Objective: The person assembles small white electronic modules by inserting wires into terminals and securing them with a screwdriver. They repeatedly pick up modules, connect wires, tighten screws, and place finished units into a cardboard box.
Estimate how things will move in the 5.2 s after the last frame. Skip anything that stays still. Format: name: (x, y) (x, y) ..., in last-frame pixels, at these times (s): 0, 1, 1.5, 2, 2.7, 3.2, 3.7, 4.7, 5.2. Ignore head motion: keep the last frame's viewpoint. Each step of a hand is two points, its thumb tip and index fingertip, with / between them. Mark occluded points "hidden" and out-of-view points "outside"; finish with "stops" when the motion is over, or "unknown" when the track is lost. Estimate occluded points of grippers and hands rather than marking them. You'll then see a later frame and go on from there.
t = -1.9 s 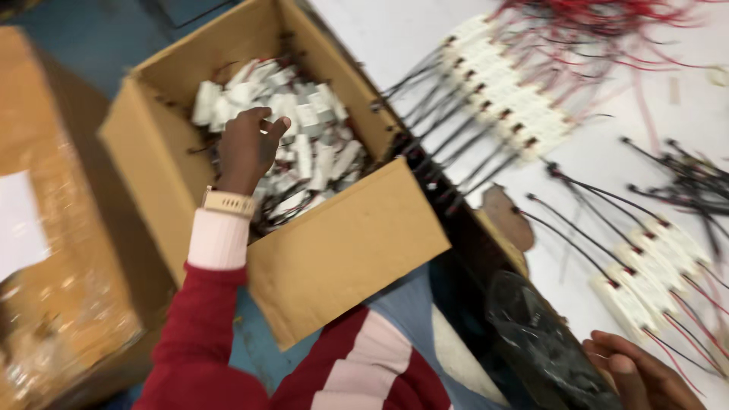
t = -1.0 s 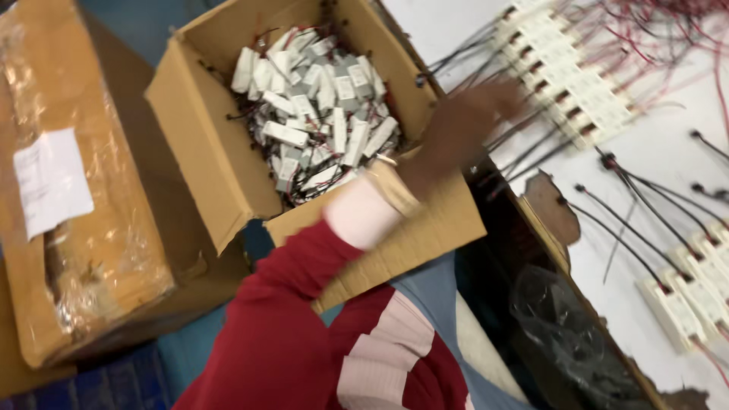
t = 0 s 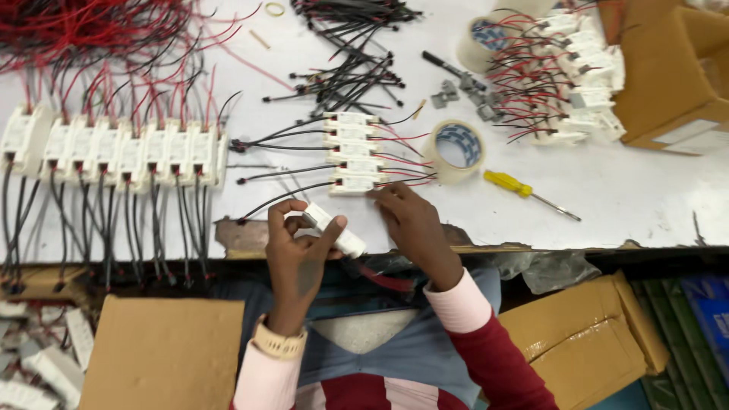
white wired module 1: (334, 230) (355, 216) (357, 220) (356, 220) (356, 222) (356, 222) (359, 220) (360, 222) (343, 235)
grey plastic end cap 1: hidden hidden (379, 218) (386, 220) (381, 220) (379, 221) (380, 220) (384, 222) (361, 226)
left hand: (339, 219)/(306, 206) (371, 236)/(364, 204) (375, 239)/(367, 204) (374, 238)/(369, 207) (375, 241)/(369, 207) (376, 239)/(375, 215) (375, 240)/(376, 200) (374, 242)/(366, 203) (355, 245)/(343, 215)
right hand: (381, 204)/(372, 190) (464, 106)/(464, 107) (381, 214)/(376, 206) (384, 234)/(385, 210) (379, 235)/(382, 214) (384, 237)/(386, 220) (385, 233)/(386, 213) (341, 155)/(345, 135) (433, 193)/(439, 192)

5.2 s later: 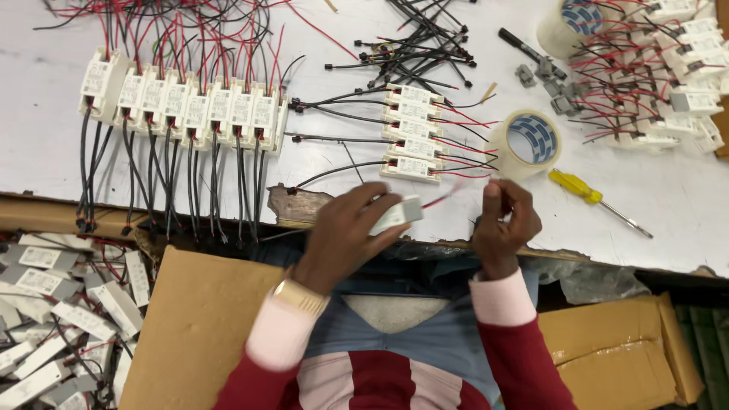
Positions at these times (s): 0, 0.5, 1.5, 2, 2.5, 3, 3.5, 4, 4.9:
white wired module 1: (393, 215) (234, 267) (311, 249) (339, 243) (380, 279) (395, 256) hidden hidden hidden
white wired module 5: hidden hidden (287, 190) (291, 175) (151, 70) hidden hidden hidden hidden
left hand: (403, 226)/(396, 196) (22, 279)/(9, 279) (178, 307)/(146, 290) (293, 205)/(273, 180) (153, 98)/(128, 85) (270, 167)/(265, 159) (172, 117)/(142, 119) (175, 96)/(131, 80) (170, 96)/(137, 91)
right hand: (487, 181)/(493, 180) (397, 197)/(401, 175) (317, 216)/(313, 207) (343, 248)/(336, 235) (398, 291)/(385, 263) (417, 262)/(402, 239) (385, 184)/(373, 177) (480, 255)/(479, 248) (599, 178)/(602, 166)

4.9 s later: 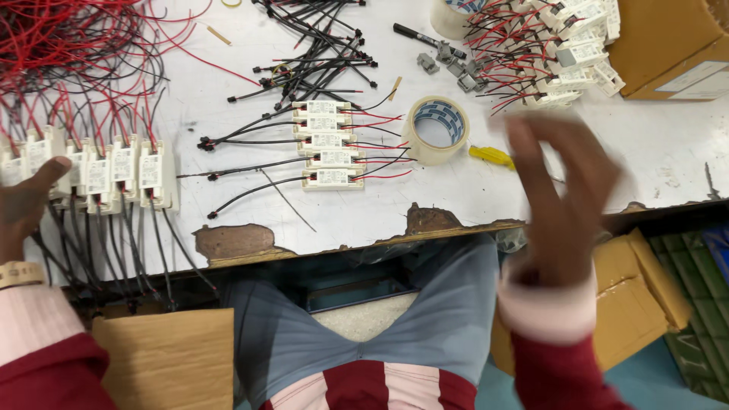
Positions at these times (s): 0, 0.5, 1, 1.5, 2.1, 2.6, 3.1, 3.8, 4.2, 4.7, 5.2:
white wired module 2: (333, 179) (332, 172) (349, 182) (354, 185) (352, 187) (351, 185) (354, 184) (344, 195) (353, 194) (386, 174) (322, 179)
grey plastic end cap 2: hidden hidden hidden (389, 186) (381, 186) (374, 180) (373, 183) (372, 188) (372, 191) (388, 197) hidden
left hand: (76, 164)/(42, 166) (336, 175)/(329, 153) (359, 197)/(356, 167) (364, 199)/(368, 170) (370, 199)/(375, 169) (368, 199)/(360, 163) (364, 208)/(350, 174) (359, 212)/(347, 179) (355, 209)/(345, 183) (320, 175)/(306, 159) (346, 189)/(329, 160)
right hand: (521, 151)/(522, 138) (415, 72)/(421, 62) (374, 202)/(376, 181) (391, 201)/(390, 181) (386, 196)/(389, 173) (375, 199)/(377, 173) (415, 80)/(422, 46) (287, 159)/(284, 130) (442, 59)/(436, 50) (364, 203)/(381, 175) (414, 72)/(420, 56)

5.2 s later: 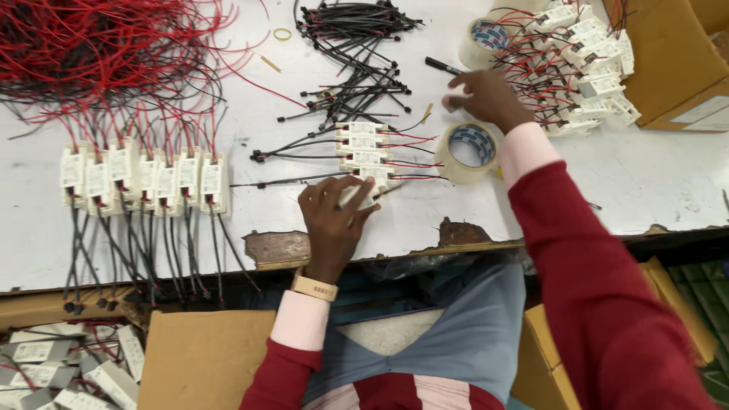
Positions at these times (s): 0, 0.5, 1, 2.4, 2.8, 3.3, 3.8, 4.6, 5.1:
white wired module 2: (357, 197) (377, 209) (371, 208) (373, 214) (375, 212) (377, 214) (376, 214) (2, 302) hidden
grey plastic end cap 3: (452, 102) (462, 133) hidden (402, 211) (402, 209) (405, 211) (402, 211) hidden hidden
left hand: (382, 208)/(371, 180) (392, 226)/(387, 197) (392, 224)/(384, 196) (393, 232)/(386, 202) (391, 232)/(382, 202) (393, 232)/(382, 205) (396, 233)/(387, 203) (74, 279)/outside outside
right hand: (445, 102)/(451, 88) (459, 134)/(460, 123) (396, 214)/(396, 197) (400, 224)/(399, 205) (474, 58)/(459, 75) (449, 100)/(436, 101) (412, 129)/(422, 114) (383, 191)/(384, 189) (374, 192)/(376, 190)

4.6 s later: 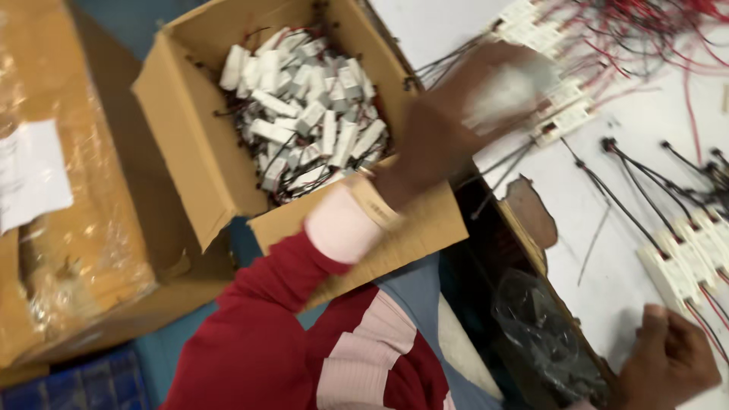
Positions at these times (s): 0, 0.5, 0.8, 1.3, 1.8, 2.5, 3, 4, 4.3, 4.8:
white wired module 3: (667, 277) (667, 277) (667, 277) (667, 277) (667, 277) (627, 296) (642, 317) (648, 322) stops
white wired module 4: (693, 262) (693, 262) (693, 262) (693, 262) (693, 262) (646, 275) (650, 303) (639, 302) stops
white wired module 6: (563, 121) (563, 121) (563, 121) (563, 121) (556, 126) (581, 139) stops
left hand: (526, 123)/(504, 59) (319, 118)/(316, 94) (373, 90)/(368, 70) (513, 161)/(500, 148) (529, 146)/(523, 137) (617, 310)/(655, 286) (627, 316)/(669, 307) (632, 336)/(683, 295) stops
right hand: (652, 318)/(651, 318) (643, 308)/(640, 308) (626, 312)/(624, 315) (627, 299)/(630, 301) (639, 302)/(664, 302) (625, 314)/(664, 297) (639, 337)/(678, 318) outside outside outside

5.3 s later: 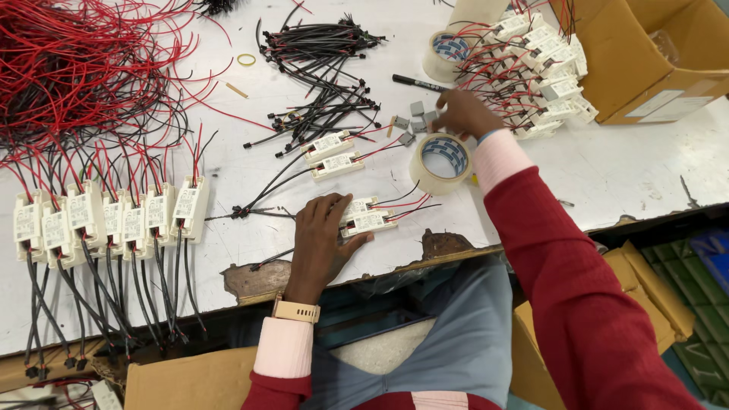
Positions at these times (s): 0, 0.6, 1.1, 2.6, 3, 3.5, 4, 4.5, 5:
white wired module 3: (367, 222) (366, 225) (367, 228) (362, 241) stops
grey plastic end cap 4: hidden hidden (417, 166) (383, 237) stops
bunch of grey plastic end caps: (415, 122) (395, 135) stops
left hand: (371, 240)/(348, 196) (371, 240)/(346, 199) (370, 247)/(358, 214) (364, 258)/(369, 227) (370, 258)/(368, 229) (372, 261)/(364, 232) stops
right hand: (431, 125)/(440, 106) (423, 140)/(426, 133) (424, 160)/(420, 158) (384, 251)/(381, 228) (391, 253)/(380, 229) (410, 140)/(413, 133) (398, 131)/(395, 123) (410, 142)/(411, 129) (387, 169)/(377, 162)

